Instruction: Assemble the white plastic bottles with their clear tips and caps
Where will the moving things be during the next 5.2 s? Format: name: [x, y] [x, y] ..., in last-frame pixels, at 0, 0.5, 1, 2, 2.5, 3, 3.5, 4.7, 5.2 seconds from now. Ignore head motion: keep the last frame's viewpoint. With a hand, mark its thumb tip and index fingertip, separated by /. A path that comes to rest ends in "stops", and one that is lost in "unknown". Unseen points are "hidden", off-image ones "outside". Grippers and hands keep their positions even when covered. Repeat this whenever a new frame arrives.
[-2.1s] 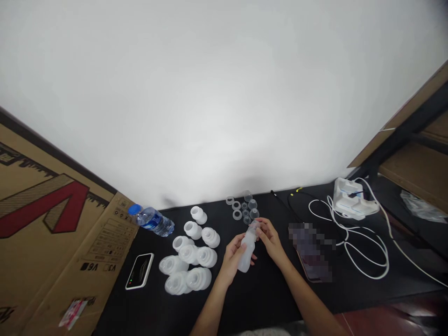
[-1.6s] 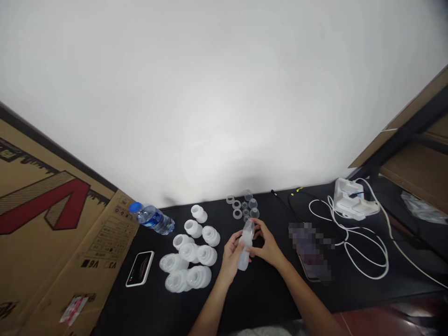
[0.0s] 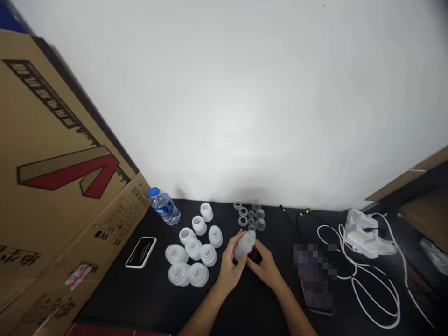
white plastic bottle with clear tip: [243, 248] [237, 236] [227, 224] [222, 226] stops
clear plastic cap: [249, 239] [239, 232] [227, 219] [222, 221] stops
translucent screw ring: [243, 221] [243, 221] [239, 227] [231, 240] [237, 237] [238, 240] [238, 240] [245, 242] [248, 245]
clear pointed tip: [251, 227] hidden hidden [252, 227] [249, 236] [246, 234] [247, 238] stops
left hand: [247, 252]/[244, 235] [239, 257]/[241, 247] [254, 273]/[255, 278] [244, 255]/[247, 254] [240, 251]/[245, 237] [240, 243]/[236, 235] [240, 242]/[239, 236] [247, 250]/[250, 239] [248, 251]/[251, 242]
right hand: [244, 256]/[243, 244] [238, 241]/[240, 241] [225, 230]/[229, 229] [247, 229]/[248, 224] [252, 234]/[251, 233] [248, 239]/[245, 231] [248, 245]/[243, 231] [251, 243]/[252, 241] [252, 242]/[253, 243]

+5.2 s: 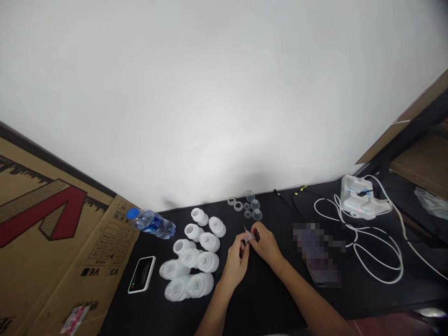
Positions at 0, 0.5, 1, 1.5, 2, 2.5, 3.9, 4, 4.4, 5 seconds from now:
white plastic bottle: [199, 217] [199, 217] [199, 217] [199, 217] [199, 217] [199, 217] [201, 217] [200, 207] [255, 220] [260, 248]
clear pointed tip: [247, 232] [247, 230] [252, 228] [243, 233] [240, 235] [242, 237] [247, 243] [249, 244] [248, 241] [236, 232]
left hand: [247, 245]/[250, 235] [250, 246]/[249, 232] [249, 245]/[247, 231] [243, 241]/[240, 230] [241, 240]/[241, 230] [246, 241]/[244, 234] [254, 249]/[253, 244] [254, 249]/[252, 242] [252, 245]/[248, 235] [236, 238]/[229, 224]
right hand: [251, 234]/[252, 235] [251, 233]/[249, 227] [253, 230]/[250, 220] [246, 237]/[245, 233] [257, 222]/[253, 221] [247, 236]/[245, 238] [190, 213]/[194, 213] [197, 204]/[199, 205] [249, 210]/[245, 202] [252, 249]/[249, 231]

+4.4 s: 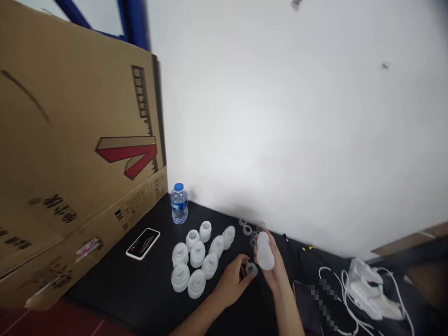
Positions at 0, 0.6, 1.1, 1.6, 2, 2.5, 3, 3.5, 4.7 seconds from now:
white plastic bottle: [265, 252] [257, 283] [250, 274] [252, 278] [257, 281] [252, 293] [249, 283] [251, 282] [256, 289]
translucent screw ring: [251, 270] [246, 259] [245, 260] [243, 269] [249, 269] [246, 267] [246, 265] [247, 263] [250, 263]
clear pointed tip: [251, 269] [243, 253] hidden hidden hidden [243, 255] hidden hidden [244, 255]
left hand: [254, 274]/[252, 262] [244, 258]/[237, 243] [245, 260]/[246, 253] [247, 263]/[245, 265] [250, 268]/[250, 262] [244, 262]/[248, 260] [249, 262]/[247, 258] [246, 261]/[248, 255] [247, 262]/[252, 256]
right hand: [271, 237]/[265, 230] [254, 279]/[254, 260] [251, 278]/[252, 259] [258, 285]/[249, 269] [253, 282]/[254, 270] [257, 274]/[245, 282] [251, 286]/[250, 273] [251, 281]/[253, 270] [256, 275]/[249, 284]

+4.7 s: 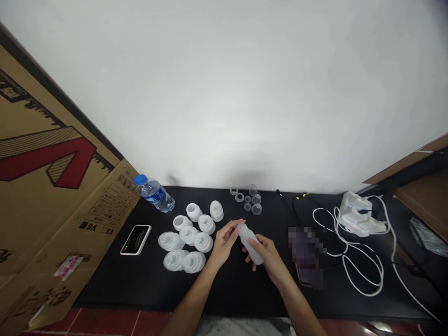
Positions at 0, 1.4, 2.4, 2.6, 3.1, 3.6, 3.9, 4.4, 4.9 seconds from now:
white plastic bottle: [253, 246] [254, 250] [251, 245] [252, 247] [244, 249] [235, 249] [236, 242] stops
clear pointed tip: [236, 223] [238, 223] [235, 222] [235, 224] [234, 221] [237, 222] [240, 217] [247, 222] hidden
clear plastic cap: [256, 209] [256, 209] [256, 209] [256, 209] [256, 209] [256, 209] [248, 219] [248, 219] [242, 220]
left hand: [239, 229]/[243, 222] [238, 232]/[232, 210] [238, 229]/[232, 213] [238, 231]/[232, 213] [238, 233]/[242, 223] [233, 227]/[238, 224] [235, 224]/[238, 217] [242, 227]/[242, 221] [239, 225]/[241, 222]
right hand: [249, 237]/[246, 245] [254, 233]/[240, 249] [246, 249]/[253, 240] [254, 238]/[244, 252] [251, 241]/[236, 259] [254, 211]/[257, 204] [251, 216]/[251, 213] [254, 214]/[251, 212] [242, 234]/[242, 212]

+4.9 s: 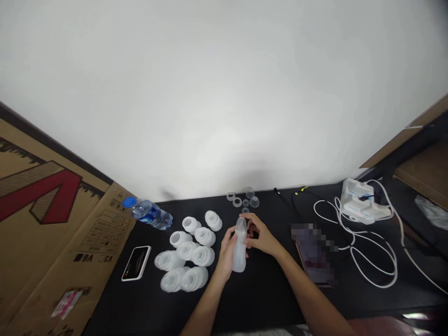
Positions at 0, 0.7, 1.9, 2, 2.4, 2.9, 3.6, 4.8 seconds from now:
white plastic bottle: [239, 252] [238, 249] [237, 251] [237, 251] [236, 252] [234, 242] [228, 248] [214, 241]
clear plastic cap: [242, 225] [236, 224] [235, 227] [234, 227] [234, 228] [228, 227] hidden [212, 239]
translucent screw ring: [237, 202] [237, 202] [237, 202] [237, 202] [237, 202] [237, 202] [237, 202] [242, 223]
left hand: [237, 232]/[240, 228] [232, 229]/[236, 227] [227, 228]/[240, 235] [227, 228]/[240, 236] [225, 228]/[241, 238] [232, 234]/[228, 225] [236, 252]/[230, 237] [243, 232]/[248, 226]
right hand: [241, 241]/[239, 218] [237, 277]/[236, 217] [239, 273]/[231, 224] [239, 274]/[231, 224] [239, 277]/[230, 224] [240, 253]/[235, 215] [246, 234]/[239, 224] [249, 215]/[245, 214]

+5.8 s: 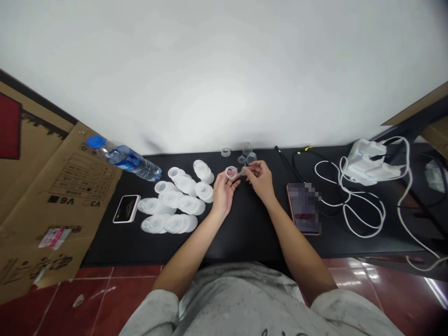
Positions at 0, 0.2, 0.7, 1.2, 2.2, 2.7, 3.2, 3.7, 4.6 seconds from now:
translucent screw ring: [232, 173] [231, 173] [231, 173] [234, 172] [241, 176] [245, 179] [245, 179] [247, 180] [244, 177]
left hand: [226, 171]/[229, 174] [226, 172]/[231, 173] [227, 170]/[230, 173] [232, 172]/[229, 172] [239, 175]/[235, 172] [246, 181]/[239, 174] [247, 181]/[238, 174] [244, 181]/[241, 176] [241, 176]/[236, 177]
right hand: [244, 167]/[250, 167] [250, 162]/[252, 169] [245, 170]/[242, 169] [238, 174]/[240, 173] [242, 175]/[244, 174] [246, 178]/[246, 174] [246, 177]/[242, 173] stops

